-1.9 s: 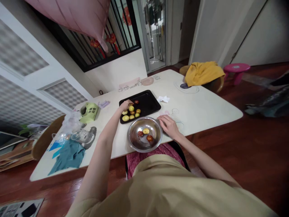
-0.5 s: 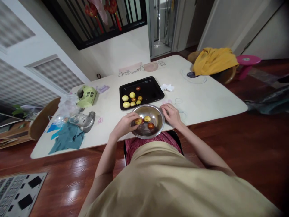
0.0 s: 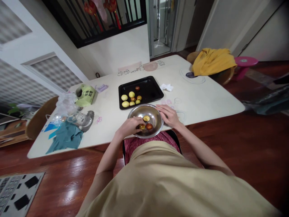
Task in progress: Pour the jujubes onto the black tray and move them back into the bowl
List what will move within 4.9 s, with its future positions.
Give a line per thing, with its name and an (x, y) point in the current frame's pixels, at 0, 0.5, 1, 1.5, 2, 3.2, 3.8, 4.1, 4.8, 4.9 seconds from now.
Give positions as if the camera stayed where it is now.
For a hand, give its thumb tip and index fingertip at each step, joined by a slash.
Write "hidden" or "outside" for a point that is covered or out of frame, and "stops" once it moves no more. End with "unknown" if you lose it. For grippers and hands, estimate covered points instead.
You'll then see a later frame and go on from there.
dark red jujube: (137, 88) (137, 88) (137, 88) (137, 88) (139, 89) (151, 116) stops
left hand: (142, 129)/(146, 126) (143, 129)/(146, 125) (132, 118)/(137, 117) (131, 120)/(139, 118) (131, 120)/(139, 118) (130, 119)/(138, 117) (130, 119)/(138, 117) (130, 119)/(138, 117) (130, 100)/(135, 99) (131, 100)/(136, 100)
right hand: (160, 112)/(154, 109) (160, 112)/(154, 111) (161, 105)/(156, 105) (143, 92)/(139, 89) (141, 92)/(138, 90) (154, 117)/(149, 117) (154, 118)/(149, 117) (157, 113)/(154, 111) (162, 110)/(156, 110) (161, 110)/(156, 110)

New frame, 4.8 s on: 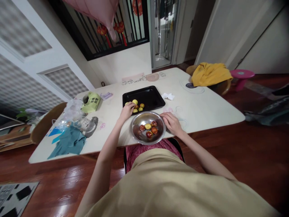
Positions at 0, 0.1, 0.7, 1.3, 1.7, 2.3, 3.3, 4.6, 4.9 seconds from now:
red and yellow mottled jujube: (136, 107) (136, 107) (136, 106) (140, 122) (142, 132) (143, 133) (137, 136) stops
orange-yellow jujube: (142, 105) (142, 105) (142, 105) (142, 105) (142, 105) (142, 105) (142, 105) (143, 120) (140, 123)
left hand: (133, 108)/(137, 107) (134, 107)/(138, 107) (136, 107)/(138, 107) (141, 125)/(143, 120) (143, 134)/(146, 130) (143, 135)/(146, 132) (135, 125)/(141, 124) stops
right hand: (164, 118)/(158, 117) (163, 118)/(158, 117) (163, 118)/(158, 118) (164, 118)/(158, 117) (164, 118)/(159, 117) (164, 118)/(159, 117) (157, 109)/(154, 108) (147, 122)/(143, 119) (144, 125)/(140, 124)

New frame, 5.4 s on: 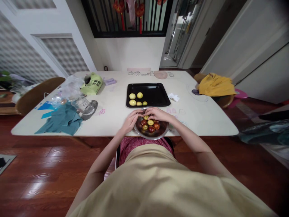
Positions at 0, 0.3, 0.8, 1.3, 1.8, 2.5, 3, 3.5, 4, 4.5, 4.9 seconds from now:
yellow-green jujube: (145, 103) (145, 103) (144, 103) (149, 101) (151, 110) (150, 117) stops
yellow oval jujube: (139, 104) (139, 104) (139, 104) (139, 104) (139, 104) (139, 104) (139, 104) (139, 104) (139, 103) (142, 103) (149, 100)
right hand: (146, 120)/(142, 118) (147, 116)/(143, 114) (145, 103)/(142, 102) (149, 104)/(145, 102) (151, 113)/(148, 110) (151, 119)/(147, 117) (150, 117)/(147, 117) (143, 103)/(140, 103) (139, 105)/(137, 104) (144, 105)/(139, 105) (149, 103)/(145, 100)

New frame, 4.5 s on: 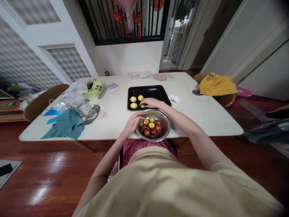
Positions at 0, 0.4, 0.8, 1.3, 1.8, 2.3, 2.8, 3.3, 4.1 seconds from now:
yellow oval jujube: (143, 105) (149, 103) (155, 118) (156, 119) stops
large yellow lemon-like fruit: (134, 105) (134, 105) (134, 105) (134, 105) (134, 105) (134, 105) (134, 105) (134, 105) (146, 121)
left hand: (139, 119)/(145, 120) (139, 119)/(145, 120) (139, 119)/(145, 120) (139, 119)/(145, 120) (139, 119)/(145, 120) (135, 115)/(139, 113) (136, 106)/(135, 101) (136, 105)/(135, 100) (149, 126)/(150, 119)
right hand: (145, 107)/(140, 107) (149, 105)/(146, 103) (156, 119)/(152, 118) (158, 120)/(154, 122) (162, 116)/(159, 117) (169, 114)/(164, 115) stops

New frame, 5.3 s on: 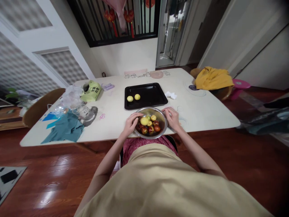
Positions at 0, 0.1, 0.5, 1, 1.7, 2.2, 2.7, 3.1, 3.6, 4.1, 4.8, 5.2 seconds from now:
large yellow lemon-like fruit: (137, 97) (137, 97) (137, 97) (138, 98) (142, 98) (154, 115) (153, 120) (153, 120) (152, 119) (152, 115) stops
left hand: (138, 119)/(143, 116) (138, 119)/(143, 116) (138, 119)/(144, 117) (139, 119)/(145, 118) (138, 119)/(144, 118) (138, 119)/(144, 118) (138, 119)/(144, 118) (138, 119)/(144, 118) (138, 118)/(144, 117) (133, 110)/(137, 109) (129, 104)/(132, 98) (133, 103)/(132, 98)
right hand: (165, 109)/(162, 113) (163, 107)/(161, 111) (143, 99)/(141, 97) (139, 101)/(136, 97) (141, 102)/(139, 98) (152, 118)/(152, 112) (153, 123)/(150, 116) (152, 123)/(149, 116) (158, 125)/(151, 122) (160, 119)/(153, 116) stops

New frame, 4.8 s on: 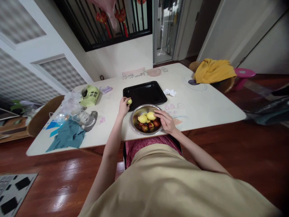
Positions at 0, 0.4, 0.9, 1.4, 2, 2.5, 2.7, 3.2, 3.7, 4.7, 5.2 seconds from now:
large yellow lemon-like fruit: (129, 101) (129, 101) (140, 114) (150, 123) (150, 122) (150, 123) (150, 124) (150, 122) (150, 123) (150, 124) (152, 121)
left hand: (129, 105)/(131, 99) (132, 104)/(130, 99) (146, 118)/(142, 110) (155, 127)/(151, 119) (155, 129)/(152, 112) (154, 128)/(151, 111) (153, 129)/(150, 112) (151, 126)/(149, 112) (151, 129)/(149, 112) (151, 128)/(150, 114) (154, 121)/(153, 111)

